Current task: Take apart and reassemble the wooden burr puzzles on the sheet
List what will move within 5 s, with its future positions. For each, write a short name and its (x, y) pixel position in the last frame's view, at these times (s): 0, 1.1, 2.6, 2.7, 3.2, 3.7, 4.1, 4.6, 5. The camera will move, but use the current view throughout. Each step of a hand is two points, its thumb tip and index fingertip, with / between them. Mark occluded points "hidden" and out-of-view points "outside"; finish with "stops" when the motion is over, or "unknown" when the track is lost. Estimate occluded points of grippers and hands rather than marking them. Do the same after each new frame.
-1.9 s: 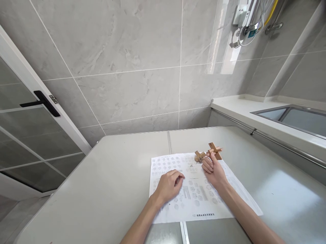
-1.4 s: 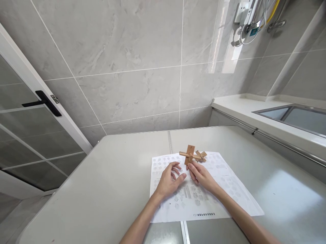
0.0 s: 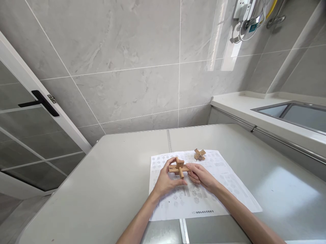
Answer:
flat wooden puzzle piece with side notch: (178, 169) (178, 169) (177, 165) (177, 164) (177, 164) (177, 160) (177, 158) stops
flat wooden puzzle piece with closed slot: (181, 172) (182, 172) (181, 167) (181, 167) (181, 167) (182, 164) stops
left hand: (188, 184)/(178, 158) (188, 183)/(178, 158) (183, 173)/(181, 165) (183, 172)/(181, 165) (183, 172)/(180, 164) (177, 166)/(181, 165) (179, 168)/(180, 165) stops

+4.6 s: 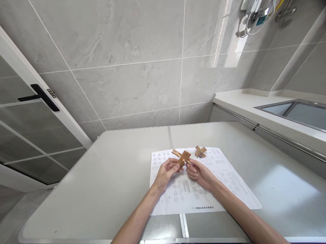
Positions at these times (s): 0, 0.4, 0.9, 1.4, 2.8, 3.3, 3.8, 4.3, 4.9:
flat wooden puzzle piece with side notch: (184, 159) (184, 159) (183, 160) (177, 157) (163, 156) stops
flat wooden puzzle piece with side notch: (178, 155) (178, 153) (182, 152) (185, 150) (179, 161) stops
flat wooden puzzle piece with closed slot: (184, 162) (184, 162) (186, 154) (188, 153) (184, 162) (182, 163) (182, 166) (186, 163) (186, 163)
left hand: (180, 165)/(180, 164) (180, 165)/(180, 163) (181, 165)/(181, 164) (171, 157)/(172, 157) (159, 158)/(159, 159) (169, 156)/(172, 160) (174, 159)/(175, 162) stops
right hand: (188, 159)/(192, 168) (189, 158)/(194, 169) (190, 156)/(197, 168) (192, 155)/(192, 160) (189, 158)/(184, 163) (188, 159)/(181, 164) (188, 162)/(181, 164) (189, 159)/(184, 160) (188, 163)/(184, 160)

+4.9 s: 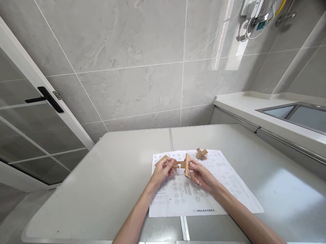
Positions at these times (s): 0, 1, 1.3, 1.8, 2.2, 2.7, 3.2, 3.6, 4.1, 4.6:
flat wooden puzzle piece with side notch: (179, 164) (180, 163) (180, 163) (180, 165) (181, 164) (181, 164) (178, 162) (179, 167) (180, 168) (172, 165)
flat wooden puzzle piece with closed slot: (187, 165) (187, 165) (188, 165) (189, 166) (190, 164) (191, 165) (189, 166) (188, 172) (188, 173) (174, 165)
left hand: (175, 160)/(176, 164) (176, 160)/(177, 165) (176, 160)/(177, 164) (177, 162)/(178, 164) (176, 160)/(177, 165) (176, 160)/(176, 165) (173, 160)/(172, 163) (177, 168)/(176, 167) (178, 170)/(175, 165) (175, 168)/(175, 163)
right hand: (189, 165)/(185, 162) (189, 163)/(184, 162) (190, 163)/(185, 162) (191, 163)/(187, 162) (191, 163)/(187, 162) (191, 163)/(189, 161) (188, 164)/(187, 158) (190, 168)/(189, 162) (190, 167)/(189, 164) (183, 174)/(180, 167)

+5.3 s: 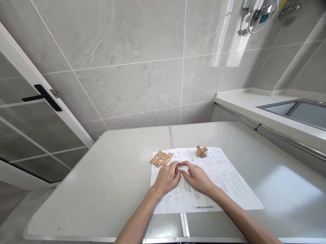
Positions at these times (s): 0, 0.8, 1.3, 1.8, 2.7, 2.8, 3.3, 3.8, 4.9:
chunky notched wooden puzzle block: (201, 151) (201, 151) (201, 151) (201, 151) (201, 151) (201, 151) (202, 150) (195, 149) (180, 162)
left hand: (180, 171)/(182, 167) (179, 171)/(182, 167) (179, 171)/(182, 167) (179, 171)/(182, 167) (180, 171)/(183, 169) (180, 171)/(183, 170) (180, 171)/(183, 172) (180, 170)/(183, 171) (185, 169)/(181, 155)
right hand: (184, 171)/(180, 167) (184, 171)/(180, 169) (184, 171)/(180, 168) (184, 171)/(180, 168) (193, 156)/(196, 153) (194, 157)/(198, 152) (195, 159)/(200, 150) (194, 159)/(196, 153) (185, 165)/(185, 165)

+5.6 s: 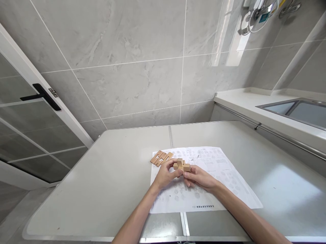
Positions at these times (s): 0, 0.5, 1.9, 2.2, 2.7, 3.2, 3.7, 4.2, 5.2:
chunky notched wooden puzzle block: (181, 165) (180, 165) (180, 165) (180, 165) (181, 165) (181, 165) (181, 165) (181, 165) (176, 159)
left hand: (184, 170)/(184, 164) (185, 171)/(183, 164) (184, 170)/(180, 164) (183, 170)/(180, 166) (187, 173)/(179, 163) (187, 173)/(178, 163) (187, 173)/(178, 163) (187, 172)/(178, 163) (181, 164)/(175, 159)
right hand: (183, 173)/(181, 177) (182, 173)/(181, 176) (180, 172)/(175, 172) (180, 172)/(177, 175) (180, 172)/(179, 172) (183, 173)/(180, 172) (184, 173)/(180, 171) (183, 172)/(180, 171) (178, 173)/(177, 169)

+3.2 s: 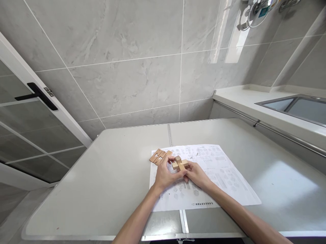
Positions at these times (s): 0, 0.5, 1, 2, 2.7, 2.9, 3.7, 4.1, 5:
chunky notched wooden puzzle block: (179, 163) (179, 163) (179, 163) (175, 158) (174, 156) (174, 156) (178, 159) (179, 160) (171, 155)
chunky notched wooden puzzle block: hidden hidden hidden (184, 169) (183, 170) (183, 170) (183, 172) (183, 172) (177, 170)
chunky notched wooden puzzle block: hidden hidden hidden hidden hidden hidden (180, 165) (183, 165) (195, 212)
left hand: (185, 171)/(176, 161) (186, 171)/(177, 162) (186, 170)/(177, 161) (180, 163)/(174, 158) (177, 160)/(176, 156) (178, 160)/(176, 155) (181, 163)/(179, 157) (180, 163)/(179, 158) (174, 156)/(173, 155)
right hand: (182, 172)/(179, 171) (182, 171)/(178, 170) (182, 171)/(179, 169) (176, 172)/(176, 168) (178, 172)/(178, 169) (177, 170)/(177, 166) (182, 163)/(177, 163) (185, 160)/(182, 169) (181, 173)/(184, 178)

